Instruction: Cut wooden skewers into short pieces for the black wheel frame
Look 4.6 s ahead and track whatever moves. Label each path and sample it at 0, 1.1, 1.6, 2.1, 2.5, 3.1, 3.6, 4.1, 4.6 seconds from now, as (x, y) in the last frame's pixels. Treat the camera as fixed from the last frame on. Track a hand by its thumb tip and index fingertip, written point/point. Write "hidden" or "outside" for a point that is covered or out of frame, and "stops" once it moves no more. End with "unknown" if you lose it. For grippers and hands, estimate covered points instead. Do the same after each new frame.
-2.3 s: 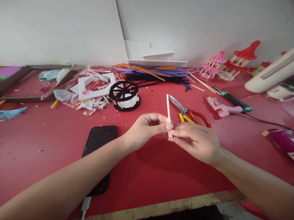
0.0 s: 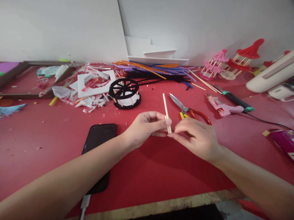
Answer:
scissors with red and yellow handles: (185, 109) (196, 121) (211, 140) (212, 145) (212, 145) (212, 146) (209, 148) (213, 112) (190, 117)
long wooden skewer: (167, 113) (169, 117) (171, 125) (173, 129) (173, 131) (173, 130) (172, 131) (182, 87) (167, 95)
short wooden skewer piece: (167, 125) (167, 128) (168, 137) (169, 141) (168, 142) (169, 142) (168, 141) (156, 114) (153, 116)
left hand: (173, 123)/(167, 123) (172, 128)/(168, 131) (175, 136)/(169, 135) (176, 141)/(171, 140) (175, 143)/(171, 141) (176, 143)/(171, 142) (175, 143)/(170, 141) (160, 113)/(158, 114) (148, 107)/(153, 104)
right hand: (173, 134)/(176, 137) (203, 129)/(213, 126) (222, 160)/(235, 149) (220, 165)/(235, 149) (220, 164)/(236, 150) (219, 163)/(234, 151) (216, 165)/(234, 159) (212, 129)/(223, 126) (189, 130)/(200, 126)

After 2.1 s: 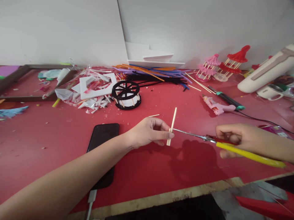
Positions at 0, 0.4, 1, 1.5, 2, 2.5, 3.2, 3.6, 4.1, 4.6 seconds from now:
scissors with red and yellow handles: (208, 139) (208, 139) (208, 140) (206, 143) (207, 110) (188, 115) (184, 122) (182, 127) stops
long wooden skewer: (173, 126) (173, 128) (173, 127) (171, 128) (179, 88) (166, 96) (169, 111) (175, 120) (176, 115) (175, 117)
short wooden skewer piece: (169, 137) (168, 139) (169, 138) (168, 138) (157, 113) stops
left hand: (176, 137)/(171, 136) (175, 138)/(171, 138) (176, 138)/(171, 138) (175, 139)/(170, 137) (160, 112)/(158, 113) (149, 107)/(153, 104) (161, 119)/(162, 121) (162, 125)/(167, 127) (167, 125)/(169, 123) (159, 123)/(168, 124)
right hand: (215, 157)/(228, 143) (215, 157)/(230, 143) (215, 156)/(228, 144) (213, 159)/(229, 152) (207, 125)/(217, 123) (187, 128)/(197, 124) (184, 132)/(187, 123) (183, 134)/(187, 129) (184, 133)/(186, 128) (182, 133)/(189, 128)

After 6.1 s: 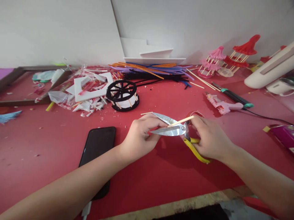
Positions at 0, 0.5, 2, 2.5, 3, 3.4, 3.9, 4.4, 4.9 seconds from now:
scissors with red and yellow handles: (184, 129) (185, 131) (186, 110) stops
long wooden skewer: (177, 123) (179, 125) (178, 130) (175, 129) (174, 130) (174, 130) (174, 130) (175, 128) (187, 123)
left hand: (158, 130)/(168, 133) (158, 132)/(169, 134) (169, 131)/(170, 129) (169, 132)/(168, 131) (167, 132)/(168, 132) (167, 131)/(169, 131) (168, 131)/(169, 131) (171, 132)/(170, 133) (169, 119)/(168, 120)
right hand: (185, 137)/(193, 131) (187, 137)/(195, 133) (183, 132)/(177, 126) (181, 133)/(174, 128) (179, 134)/(173, 131) (180, 135)/(173, 132) (180, 135)/(174, 132) (178, 132)/(174, 131) (180, 124)/(179, 120)

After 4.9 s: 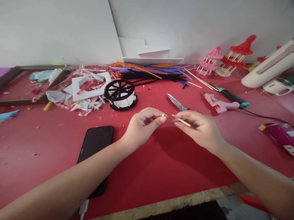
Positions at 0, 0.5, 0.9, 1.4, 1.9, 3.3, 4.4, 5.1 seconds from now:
scissors with red and yellow handles: (183, 109) (183, 109) (183, 109) (183, 109) (183, 109) (183, 109) (186, 113) (196, 132)
long wooden skewer: (184, 122) (173, 123) (169, 127) (168, 128) stops
short wooden skewer piece: (164, 116) (166, 125) (167, 128) (166, 127) (168, 129) (167, 129) (166, 131) hidden
left hand: (166, 118)/(166, 119) (167, 128)/(168, 128) (165, 130)/(165, 130) (167, 132)/(163, 130) (168, 131)/(164, 131) (167, 132)/(166, 131) stops
right hand: (177, 123)/(176, 119) (172, 128)/(174, 124) (173, 130)/(169, 129) (172, 132)/(165, 130) (169, 132)/(167, 134) (166, 132)/(169, 134) (200, 124)/(199, 118) (197, 141)/(206, 129)

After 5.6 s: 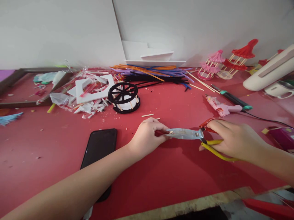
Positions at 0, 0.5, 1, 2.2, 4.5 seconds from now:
scissors with red and yellow handles: (198, 134) (198, 134) (196, 134) (196, 106) (196, 115)
long wooden skewer: (172, 133) (171, 133) (171, 132) (174, 92) (181, 110)
left hand: (168, 135)/(171, 134) (168, 136)/(171, 133) (168, 136)/(171, 133) (153, 117)/(154, 103) (146, 118)/(141, 115)
right hand: (202, 141)/(210, 133) (203, 140)/(210, 132) (200, 142)/(209, 136) (191, 119)/(206, 120) (188, 126)/(199, 124)

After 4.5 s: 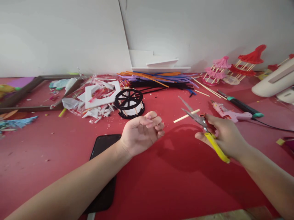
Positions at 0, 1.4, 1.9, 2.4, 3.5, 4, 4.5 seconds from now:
scissors with red and yellow handles: (203, 123) (201, 119) (201, 119) (202, 120) (193, 122) (188, 131) (189, 136)
long wooden skewer: (187, 116) (195, 98) (196, 98) (196, 101) (178, 113) (172, 127) (177, 133)
left hand: (152, 124)/(146, 121) (182, 150)/(177, 148) (181, 152)/(176, 150) (184, 150)/(185, 141) (136, 90)/(138, 91) (163, 132)/(171, 132) (167, 138)/(175, 140)
right hand: (194, 133)/(206, 131) (182, 138)/(186, 138) (182, 141)/(185, 137) (183, 141)/(187, 138) (185, 133)/(192, 132) (188, 141)/(197, 134) (185, 143)/(198, 137)

